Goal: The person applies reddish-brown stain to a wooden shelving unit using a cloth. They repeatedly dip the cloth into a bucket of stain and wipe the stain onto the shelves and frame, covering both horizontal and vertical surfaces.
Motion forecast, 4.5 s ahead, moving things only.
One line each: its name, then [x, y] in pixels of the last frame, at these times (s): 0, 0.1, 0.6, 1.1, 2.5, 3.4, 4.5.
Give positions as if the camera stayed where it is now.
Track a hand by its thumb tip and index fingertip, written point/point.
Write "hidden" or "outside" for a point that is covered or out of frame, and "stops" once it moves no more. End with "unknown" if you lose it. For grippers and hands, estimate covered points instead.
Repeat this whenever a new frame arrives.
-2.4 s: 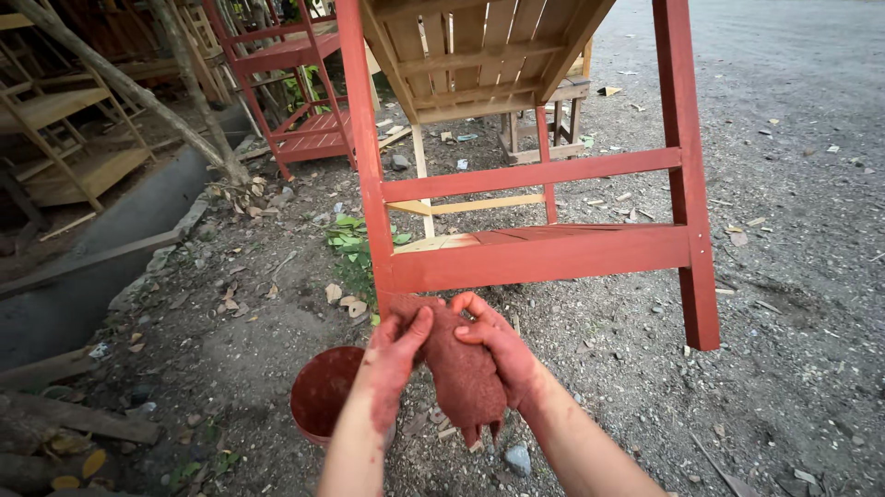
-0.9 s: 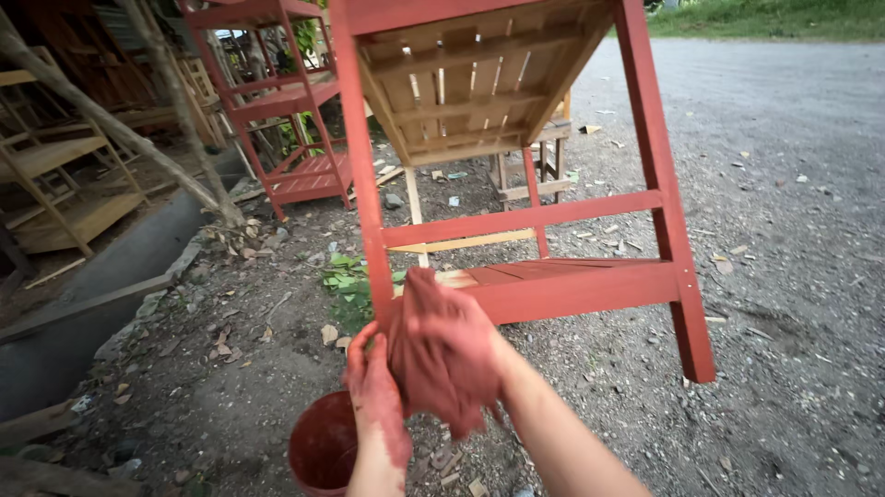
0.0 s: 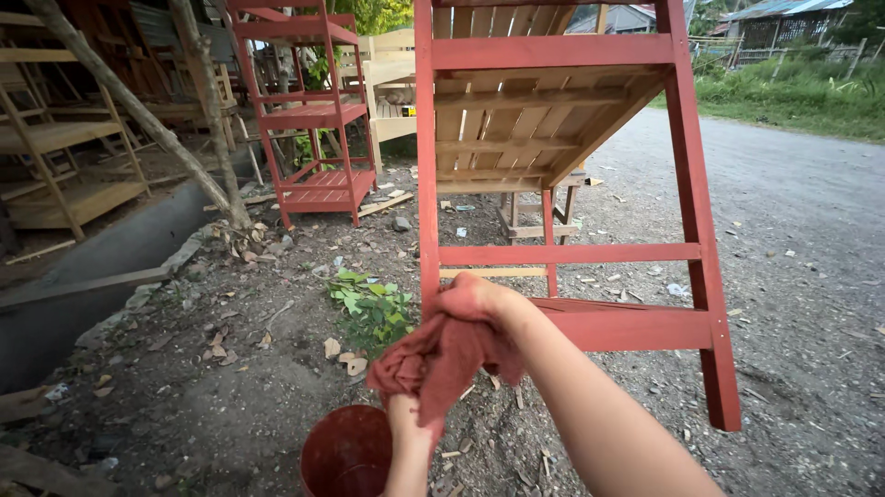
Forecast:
reddish-brown stained cloth: [440, 359] [442, 362] [454, 277] [459, 295] [463, 252] [426, 346] [538, 412]
left hand: [385, 337]/[411, 322] [379, 344]/[411, 328] [436, 334]/[415, 319] [438, 341]/[420, 324] [397, 357]/[386, 329] [463, 393]/[410, 319] [518, 360]/[513, 360]
right hand: [427, 303]/[433, 302] [433, 310]/[443, 308] [442, 222]/[438, 186] [453, 265]/[450, 260] [435, 284]/[422, 265] [419, 328]/[424, 277] [554, 357]/[502, 365]

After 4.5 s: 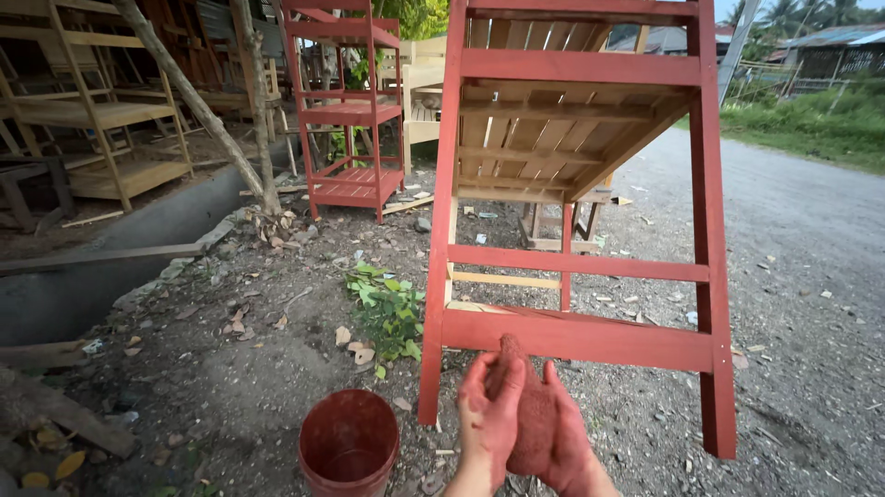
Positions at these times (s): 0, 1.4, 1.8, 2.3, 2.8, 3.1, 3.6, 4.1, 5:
reddish-brown stained cloth: [530, 414] [513, 325] [446, 147] [432, 204] [421, 321] [420, 428] [449, 347] [510, 345] [654, 333]
left hand: [515, 361]/[511, 361] [512, 369]/[484, 336] [424, 333]/[401, 306] [418, 328]/[395, 299] [395, 331]/[384, 301] [394, 332]/[386, 302] [392, 341]/[384, 309] [471, 362]/[470, 326] [482, 351]/[477, 311]
right hand: [552, 364]/[500, 366] [499, 343]/[534, 296] [441, 171]/[451, 107] [449, 223]/[430, 178] [448, 358]/[427, 298] [442, 461]/[421, 406] [466, 375]/[447, 318] [511, 358]/[503, 313] [657, 340]/[662, 301]

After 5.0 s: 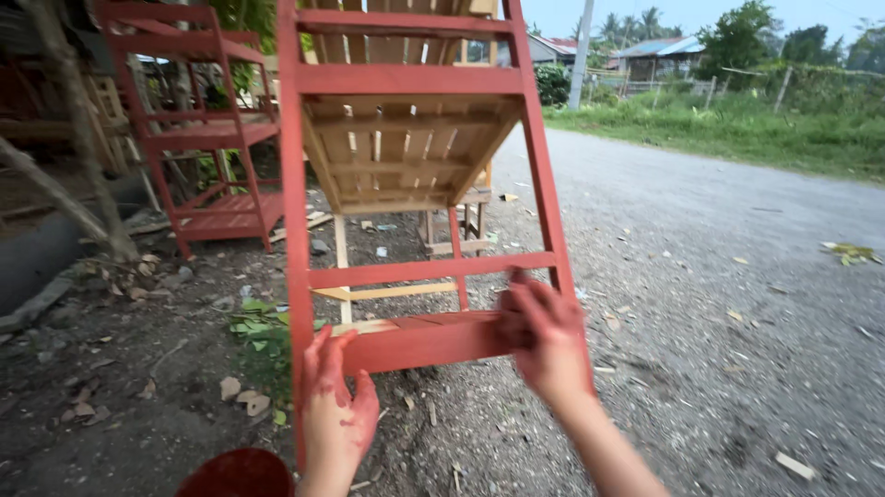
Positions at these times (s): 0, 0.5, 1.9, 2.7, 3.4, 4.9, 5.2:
reddish-brown stained cloth: [514, 318] [311, 290] [563, 173] [555, 252] [587, 457] hidden [520, 227]
left hand: [359, 371]/[347, 331] [291, 360]/[272, 314] [487, 316]/[484, 273] [513, 287]/[506, 247] [490, 359]/[486, 316] [403, 256]/[380, 248] [426, 167]/[409, 175]
right hand: [520, 323]/[516, 287] [318, 309]/[292, 276] [556, 175]/[562, 142] [557, 280]/[561, 239] [583, 460]/[577, 434] [468, 275]/[461, 274] [494, 202]/[491, 207]

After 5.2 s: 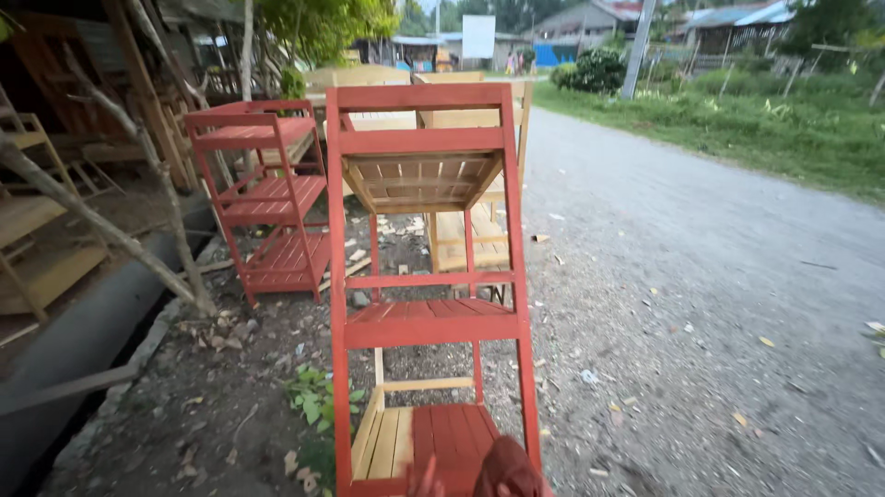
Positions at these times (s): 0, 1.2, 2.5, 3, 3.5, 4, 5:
reddish-brown stained cloth: [506, 469] [449, 397] [285, 332] [294, 304] [272, 289] [268, 281] [351, 260]
left hand: [435, 440]/[425, 418] [416, 357]/[461, 355] [249, 311]/[255, 318] [260, 287]/[263, 298] [265, 264]/[269, 276] [270, 257]/[277, 273] [349, 240]/[360, 255]
right hand: [487, 451]/[488, 431] [469, 375]/[452, 355] [284, 323]/[306, 301] [298, 289]/[315, 276] [254, 283]/[284, 264] [265, 264]/[280, 266] [359, 246]/[363, 249]

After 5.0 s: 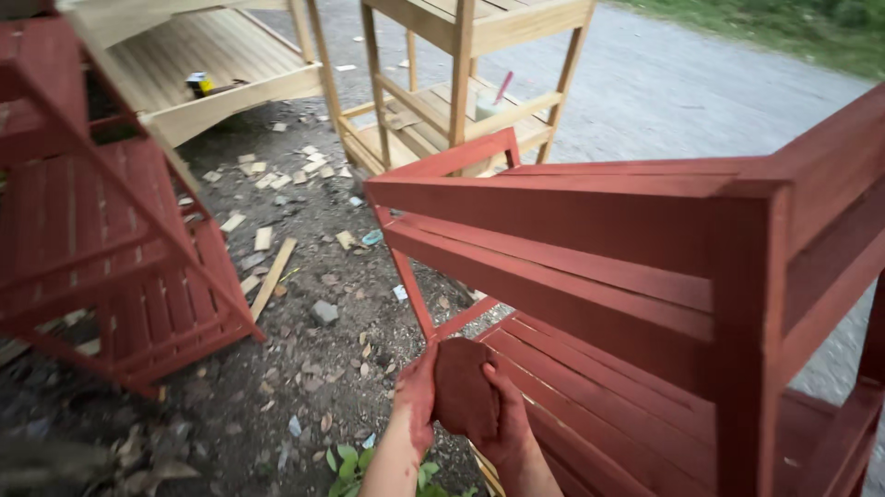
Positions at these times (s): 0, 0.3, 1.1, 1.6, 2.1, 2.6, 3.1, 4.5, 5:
reddish-brown stained cloth: [465, 387] [452, 376] [466, 433] [460, 439] [472, 436] [470, 441] [480, 405] [487, 446] [474, 406]
left hand: [428, 344]/[445, 350] [439, 324]/[438, 333] [473, 386]/[477, 391] [466, 399]/[471, 403] [468, 408]/[477, 404] [466, 420]/[472, 408] [457, 406]/[463, 385] [449, 408]/[459, 396] [445, 406]/[454, 393]
right hand: [489, 369]/[470, 353] [482, 361]/[455, 337] [505, 417]/[473, 387] [486, 431]/[469, 406] [493, 427]/[488, 413] [464, 439]/[482, 422] [467, 403]/[489, 392] [473, 448]/[492, 427] [463, 407]/[475, 393]

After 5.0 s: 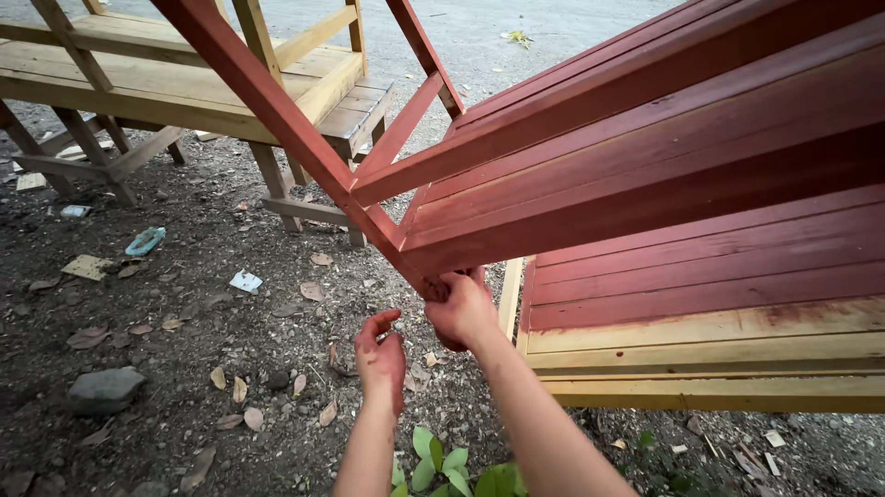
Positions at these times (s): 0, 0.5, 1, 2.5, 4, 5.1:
reddish-brown stained cloth: [442, 297] [486, 345] [473, 326] [492, 447] [541, 389] [510, 378]
left hand: [398, 333]/[399, 305] [405, 332]/[407, 303] [414, 333]/[414, 309] [455, 339]/[460, 325] [516, 334]/[513, 334] [464, 354]/[448, 335]
right hand: [429, 308]/[431, 281] [458, 325]/[452, 294] [462, 346]/[467, 291] [479, 440]/[481, 429] [572, 356]/[517, 350] [514, 406]/[506, 389]

